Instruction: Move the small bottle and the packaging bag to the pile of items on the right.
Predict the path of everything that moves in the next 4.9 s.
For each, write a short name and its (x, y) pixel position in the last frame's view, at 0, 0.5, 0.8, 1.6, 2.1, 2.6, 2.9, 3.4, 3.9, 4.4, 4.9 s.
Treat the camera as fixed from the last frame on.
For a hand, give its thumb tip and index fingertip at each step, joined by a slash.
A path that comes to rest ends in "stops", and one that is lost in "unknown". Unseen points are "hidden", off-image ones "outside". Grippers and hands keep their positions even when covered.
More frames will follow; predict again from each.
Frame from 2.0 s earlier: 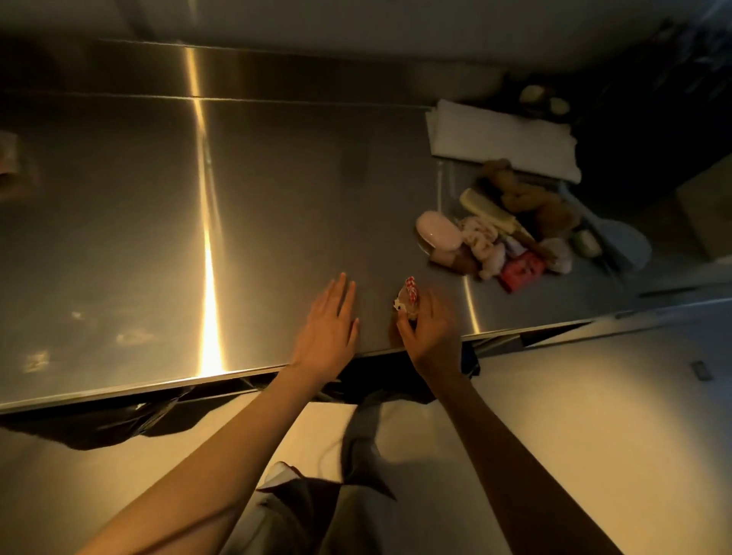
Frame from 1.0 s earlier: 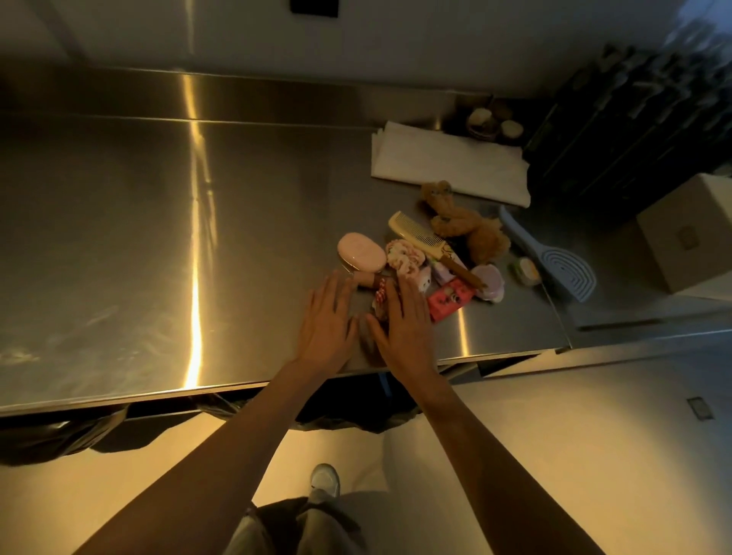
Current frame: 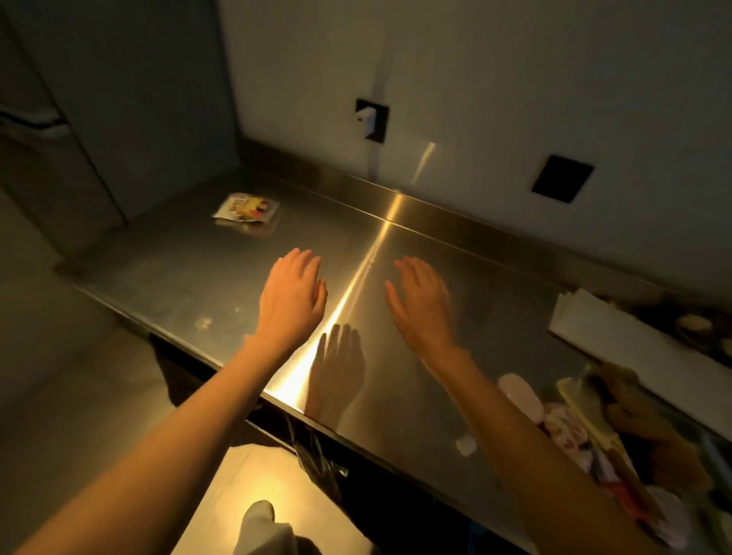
white and yellow packaging bag: (246, 209) (246, 209) (246, 209) (242, 210) (243, 209) (278, 197) (322, 236) (418, 342) (559, 513) (708, 536) (713, 493)
left hand: (321, 280)/(315, 262) (203, 230)/(199, 218) (190, 211)/(187, 200) (203, 207)/(200, 202) (200, 199)/(199, 195) (226, 177)/(227, 172) (276, 205)/(283, 202) (364, 289)/(373, 284) (476, 456)/(487, 434) (623, 467)/(623, 448) (651, 455)/(650, 437)
right hand: (392, 282)/(399, 268) (262, 223)/(272, 208) (240, 207)/(253, 193) (237, 219)/(254, 192) (234, 209)/(258, 205) (263, 204)/(291, 181) (297, 224)/(337, 228) (384, 336)/(435, 346) (521, 524)/(604, 549) (692, 545)/outside (719, 507)/outside

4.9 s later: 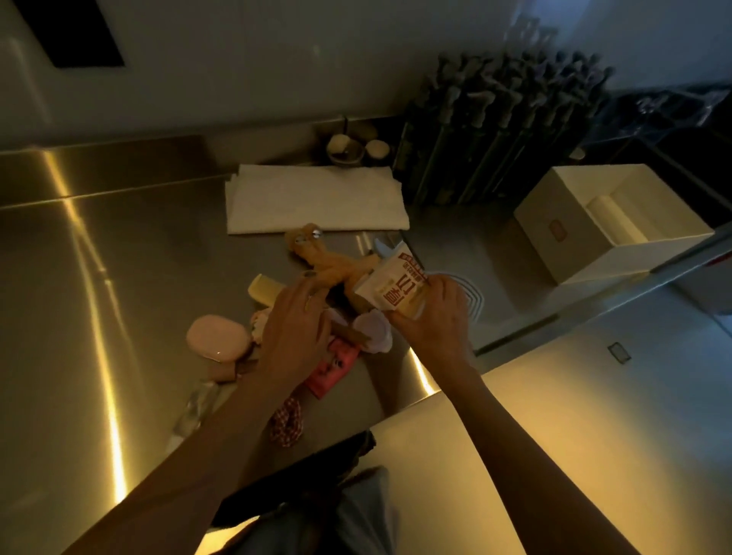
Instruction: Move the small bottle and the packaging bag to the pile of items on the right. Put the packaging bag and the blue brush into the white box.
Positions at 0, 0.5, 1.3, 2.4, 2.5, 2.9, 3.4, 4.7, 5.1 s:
white and yellow packaging bag: (396, 283) (379, 273) (392, 276) (392, 276) (392, 276) (393, 276) (396, 274) (400, 220) (480, 173)
blue hair brush: (455, 291) (455, 291) (455, 291) (455, 291) (451, 279) (446, 280) (443, 281) (462, 235) (521, 189)
left hand: (324, 310)/(324, 288) (332, 308)/(324, 286) (387, 292)/(374, 274) (458, 301)/(439, 269) (448, 308)/(437, 271) (447, 294)/(435, 275) (453, 288)/(445, 278) (419, 218)/(405, 198) (511, 170)/(499, 142)
right hand: (384, 308)/(423, 279) (385, 285)/(411, 257) (459, 278)/(471, 258) (471, 290)/(472, 256) (467, 300)/(469, 257) (460, 307)/(473, 260) (456, 302)/(474, 260) (479, 262)/(504, 214) (535, 216)/(580, 168)

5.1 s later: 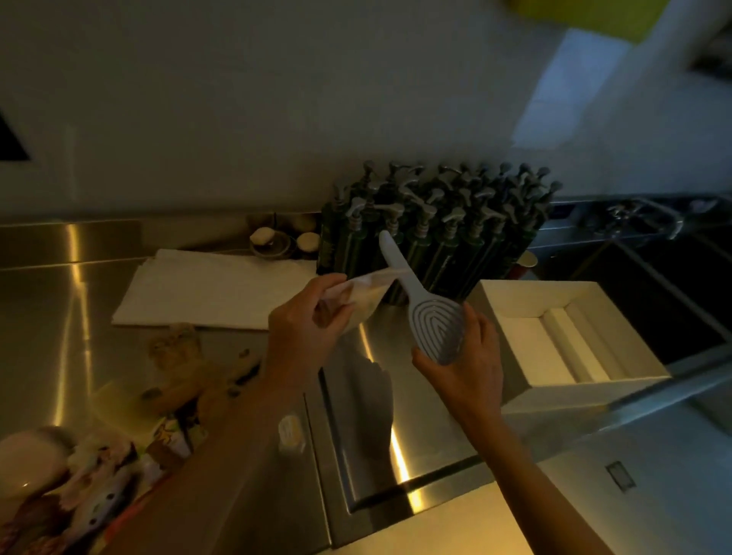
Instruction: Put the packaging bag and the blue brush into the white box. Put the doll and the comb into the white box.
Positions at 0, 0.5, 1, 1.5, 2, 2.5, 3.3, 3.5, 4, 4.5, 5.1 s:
white and yellow packaging bag: (360, 293) (476, 289) (541, 311) (534, 357) (544, 363) stops
blue hair brush: (426, 307) (533, 297) (594, 310) (561, 319) (525, 339) (543, 343) stops
yellow comb with brown handle: (132, 418) (132, 418) (132, 418) (132, 418) (132, 418) (132, 418) (132, 418) (132, 418) (132, 418) (131, 422) (154, 418)
left hand: (356, 307)/(343, 275) (495, 302)/(491, 270) (591, 324)/(587, 299) (606, 337)/(567, 320) (565, 326)/(527, 317) (517, 324)/(488, 310) (234, 499)/(216, 481) (185, 514)/(168, 494) (153, 466)/(134, 458) (178, 449)/(151, 451) (176, 465)/(158, 452)
right hand: (408, 352)/(464, 301) (541, 337)/(596, 298) (645, 339)/(659, 299) (615, 347)/(623, 302) (578, 348)/(569, 311) (553, 314)/(539, 293) (337, 428)/(333, 405) (289, 440)/(283, 413) (222, 402)/(226, 375) (202, 439)/(214, 379) (212, 431)/(213, 382)

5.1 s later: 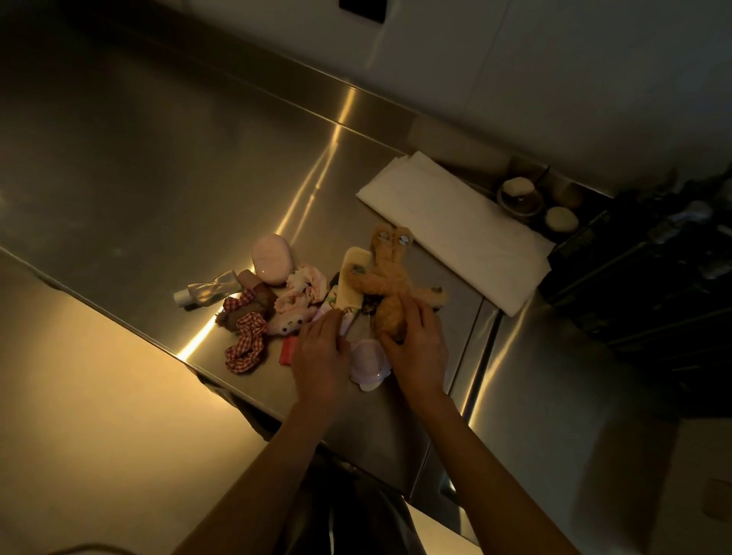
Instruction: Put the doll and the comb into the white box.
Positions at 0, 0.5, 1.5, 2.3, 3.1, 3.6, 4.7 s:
brown plush doll: (392, 283) (396, 282) (463, 242) outside outside outside outside
yellow comb with brown handle: (349, 288) (349, 297) (372, 294) (600, 358) outside outside hidden
left hand: (344, 335)/(340, 316) (333, 342)/(318, 329) (377, 283)/(374, 263) (673, 372)/(720, 324) outside outside outside
right hand: (380, 331)/(404, 294) (386, 328)/(410, 294) (451, 302)/(489, 273) outside outside outside outside

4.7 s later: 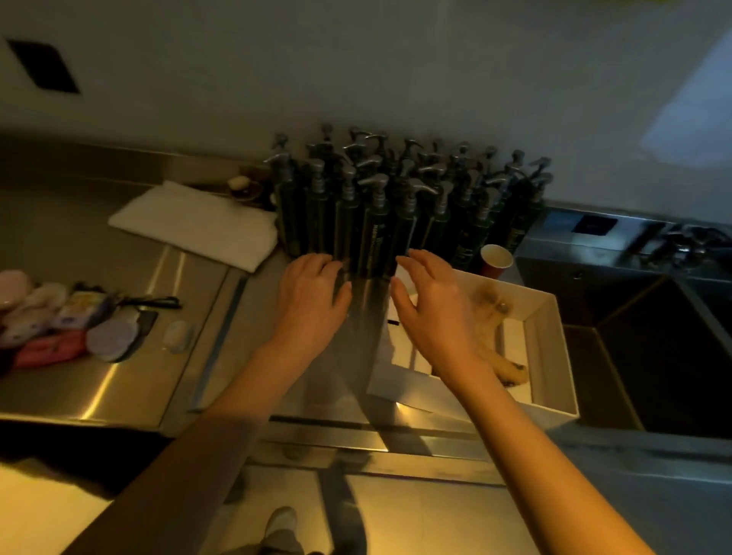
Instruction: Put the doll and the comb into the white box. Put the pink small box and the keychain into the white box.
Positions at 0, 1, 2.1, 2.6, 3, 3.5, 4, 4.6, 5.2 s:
small round pale pink box: (112, 339) (112, 339) (118, 337) (92, 316) (132, 320) (269, 311) (427, 329) (441, 342) (407, 341)
small clear case with yellowish contents: (176, 336) hidden (179, 336) (172, 322) (201, 344) (330, 332) (495, 340) (519, 346) hidden
left hand: (345, 284)/(335, 271) (11, 355)/(25, 339) (125, 359)/(115, 320) (101, 340)/(96, 295) (141, 349)/(139, 297) (281, 342)/(276, 278) (432, 358)/(424, 302) (453, 358)/(442, 313) (369, 294)/(356, 275)
right hand: (397, 277)/(402, 257) (75, 335)/(82, 325) (161, 350)/(181, 316) (150, 340)/(175, 303) (175, 360)/(208, 317) (305, 344)/(344, 306) (472, 345)/(499, 312) (501, 348)/(525, 321) (427, 294)/(429, 276)

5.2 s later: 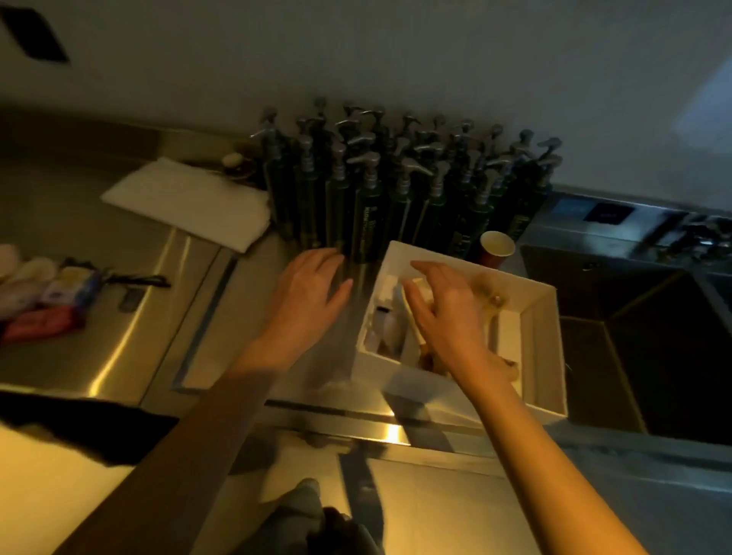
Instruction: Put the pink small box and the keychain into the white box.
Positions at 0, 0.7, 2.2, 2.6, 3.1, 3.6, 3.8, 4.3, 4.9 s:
bright pink-red small packet: (41, 324) (41, 324) (65, 321) (62, 319) (4, 269) (72, 241) (124, 241) (329, 236) (472, 282)
keychain with black strap: (135, 281) (135, 281) (134, 280) (121, 273) (83, 251) (121, 245) (177, 256) (414, 248) (520, 333)
left hand: (349, 278)/(338, 258) (34, 329)/(33, 318) (72, 336)/(56, 313) (74, 323)/(62, 308) (16, 270)/(11, 256) (80, 252)/(81, 227) (133, 256)/(138, 226) (343, 260)/(336, 213) (479, 302)/(478, 262)
right hand: (409, 281)/(414, 262) (123, 300)/(134, 287) (140, 282)/(144, 276) (118, 273)/(119, 267) (70, 243)/(80, 236) (112, 241)/(124, 231) (171, 251)/(181, 238) (419, 234)/(426, 218) (531, 299)/(550, 266)

